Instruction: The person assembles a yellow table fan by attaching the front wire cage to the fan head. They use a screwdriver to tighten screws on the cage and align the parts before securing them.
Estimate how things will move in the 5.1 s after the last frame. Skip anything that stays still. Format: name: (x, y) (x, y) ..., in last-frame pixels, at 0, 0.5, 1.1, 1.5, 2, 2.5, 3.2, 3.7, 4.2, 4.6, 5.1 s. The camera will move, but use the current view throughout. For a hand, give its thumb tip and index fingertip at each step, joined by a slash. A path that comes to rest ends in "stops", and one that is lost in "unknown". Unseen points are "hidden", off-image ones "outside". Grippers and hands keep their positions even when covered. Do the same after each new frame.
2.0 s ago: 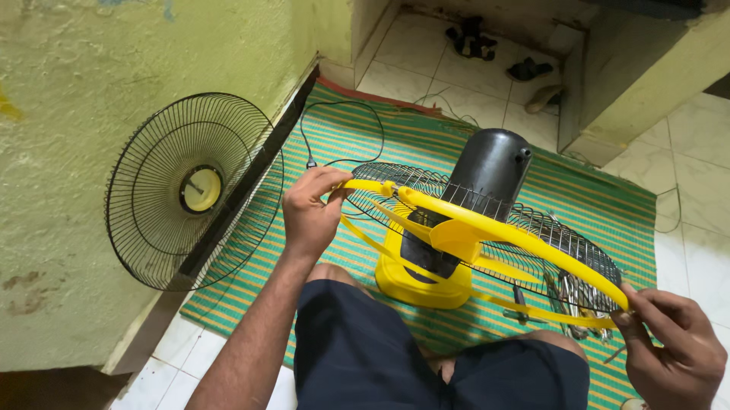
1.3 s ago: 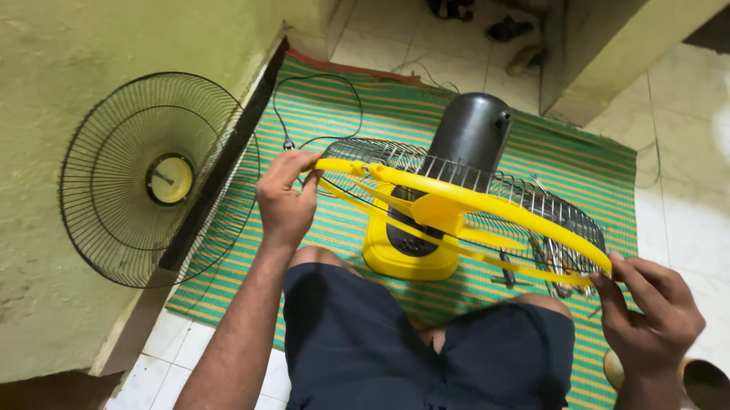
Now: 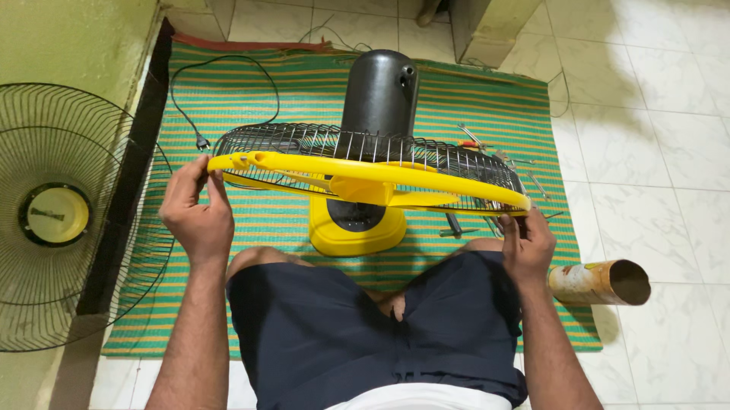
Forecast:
yellow plastic fan rim ring: (367, 180) (371, 176) (373, 173) (377, 180) (380, 183) (393, 190) (393, 190) (393, 190) (393, 190) (393, 190) (351, 196)
black-handled screwdriver: (453, 223) (453, 223) (453, 223) (453, 223) (453, 223) (453, 223) hidden hidden (526, 201) (631, 194) (369, 198)
left hand: (215, 169)/(207, 156) (218, 169)/(212, 154) (221, 167)/(216, 153) (218, 170)/(208, 152) (228, 167)/(217, 150) (251, 231)/(251, 225) (298, 248)/(324, 242) (310, 247)/(330, 240) (310, 245)/(320, 239) (225, 242)/(218, 230) (235, 200)/(200, 153)
right hand: (504, 211)/(510, 205) (504, 215)/(515, 203) (505, 212)/(513, 202) (499, 216)/(512, 206) (504, 218)/(521, 201) (600, 226)/(563, 202) (439, 215)/(444, 210) (437, 239)/(442, 234) (505, 191)/(522, 177) (636, 201)/(631, 190) (387, 216)/(385, 174)

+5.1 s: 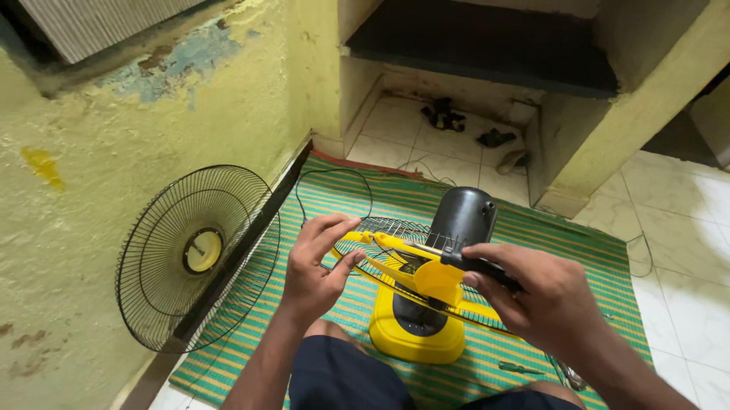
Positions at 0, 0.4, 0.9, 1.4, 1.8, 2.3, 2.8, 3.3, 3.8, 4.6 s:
yellow plastic fan rim ring: (439, 269) (425, 269) (405, 258) (401, 256) (398, 255) (394, 257) (392, 258) (392, 259) (391, 259) (401, 265)
black-handled screwdriver: (462, 262) (453, 254) (447, 239) (444, 236) (437, 234) (431, 236) (427, 236) (422, 237) (419, 237) (418, 249)
left hand: (363, 253)/(357, 219) (364, 250)/(366, 223) (378, 253)/(377, 227) (370, 247)/(375, 230) (369, 245)/(374, 233) (369, 246)/(374, 235) stops
right hand: (468, 283)/(470, 254) (457, 269)/(459, 249) (444, 259)/(445, 247) (440, 257)/(442, 244) (435, 255)/(438, 241) (433, 259)/(436, 243) (432, 258)/(432, 244) (425, 260)/(427, 240) (420, 263)/(420, 246) (418, 259)/(433, 250)

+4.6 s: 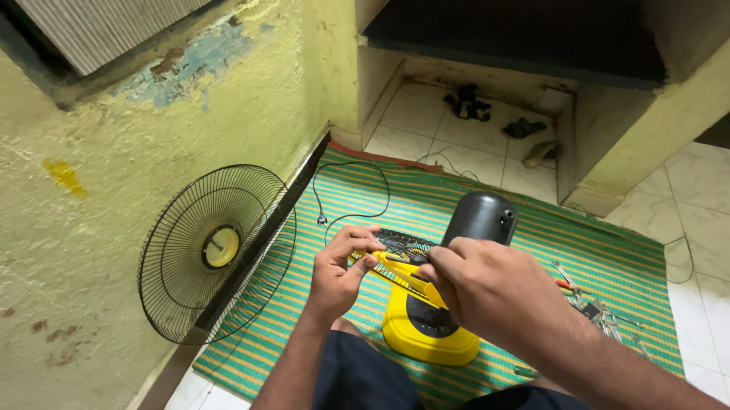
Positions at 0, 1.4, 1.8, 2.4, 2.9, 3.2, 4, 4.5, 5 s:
yellow plastic fan rim ring: (408, 277) (429, 291) stops
right hand: (424, 278)/(441, 268) (436, 271)/(447, 259) (438, 288)/(436, 262) (444, 277)/(463, 271) (421, 285)/(420, 266) (436, 288)/(432, 258) (417, 292)/(422, 266) (438, 279)/(463, 275) (430, 284)/(432, 252)

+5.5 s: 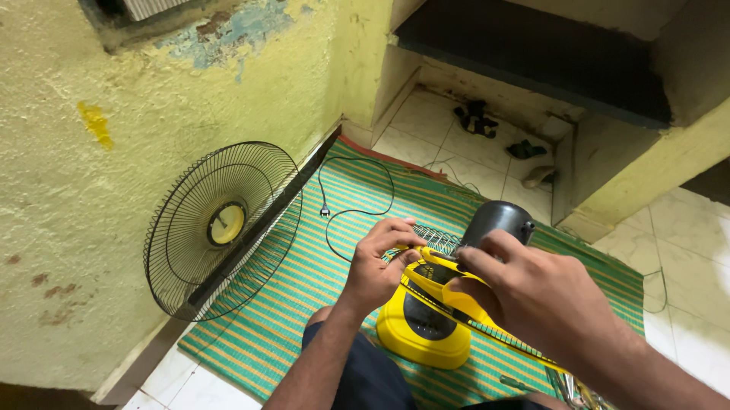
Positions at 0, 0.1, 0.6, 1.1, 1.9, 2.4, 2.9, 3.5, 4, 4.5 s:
yellow plastic fan rim ring: (445, 292) (446, 291) (454, 291) (452, 292) (497, 299) (488, 306) (469, 301) (438, 287) (459, 289) (466, 289)
black-handled screwdriver: (462, 264) (459, 261) (460, 258) (461, 265) (589, 308) (675, 360) (686, 389) (550, 342) hidden hidden
left hand: (419, 256)/(422, 245) (418, 254)/(422, 243) (420, 253)/(424, 243) (421, 256)/(422, 245) (410, 251)/(412, 232) (406, 245)/(411, 227) (407, 252)/(407, 226) (361, 261)/(342, 221) (359, 250)/(351, 227) (358, 244)/(359, 239)
right hand: (456, 291)/(464, 258) (470, 283)/(478, 258) (477, 276)/(475, 251) (466, 286)/(462, 254) (587, 319)/(581, 290) (690, 357)/(648, 329) (703, 381)/(673, 364) (545, 347)/(546, 338) (522, 369)/(532, 352) (536, 347)/(539, 343)

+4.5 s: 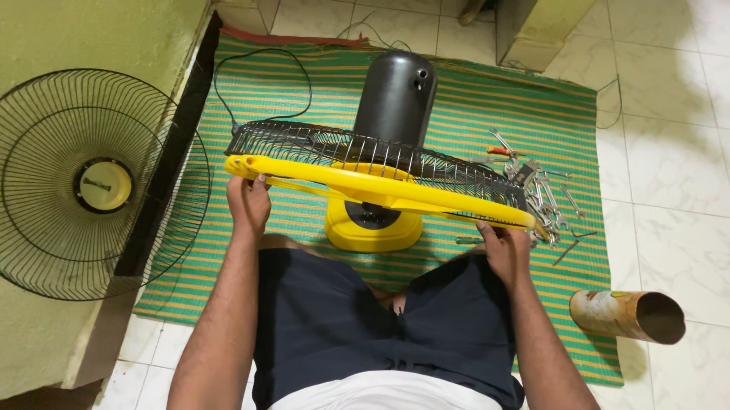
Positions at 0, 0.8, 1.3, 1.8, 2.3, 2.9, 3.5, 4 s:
yellow plastic fan rim ring: (379, 191) (386, 189) (385, 190) (385, 186) (378, 191) (377, 195) (387, 200) (393, 198)
left hand: (262, 175)/(263, 168) (262, 167)/(260, 162) (262, 165)/(261, 158) (254, 163)/(246, 151) (232, 159)/(217, 131) (235, 156)/(222, 148) (272, 182)/(216, 151) (272, 176)/(245, 137)
right hand: (479, 223)/(484, 217) (481, 226)/(484, 220) (480, 228)/(482, 221) (493, 228)/(501, 220) (493, 228)/(499, 222) (495, 227)/(498, 223) (498, 226)/(505, 219) (495, 224)/(504, 219)

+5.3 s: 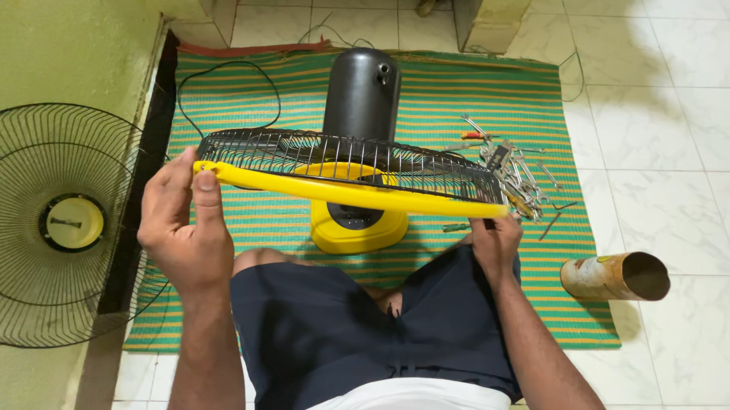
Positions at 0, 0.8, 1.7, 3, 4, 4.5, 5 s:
yellow plastic fan rim ring: (351, 195) (359, 198) (387, 194) (369, 201) (368, 191) stops
left hand: (207, 171)/(192, 147) (210, 171)/(195, 149) (259, 187)/(210, 161) (222, 175)/(212, 157) (248, 178)/(216, 156) (230, 175)/(215, 155) (229, 177)/(215, 156)
right hand: (472, 210)/(477, 206) (475, 213)/(479, 210) (479, 211)/(481, 204) (492, 214)/(503, 203) (496, 210)/(507, 198) (494, 211)/(506, 200) (449, 206)/(449, 208)

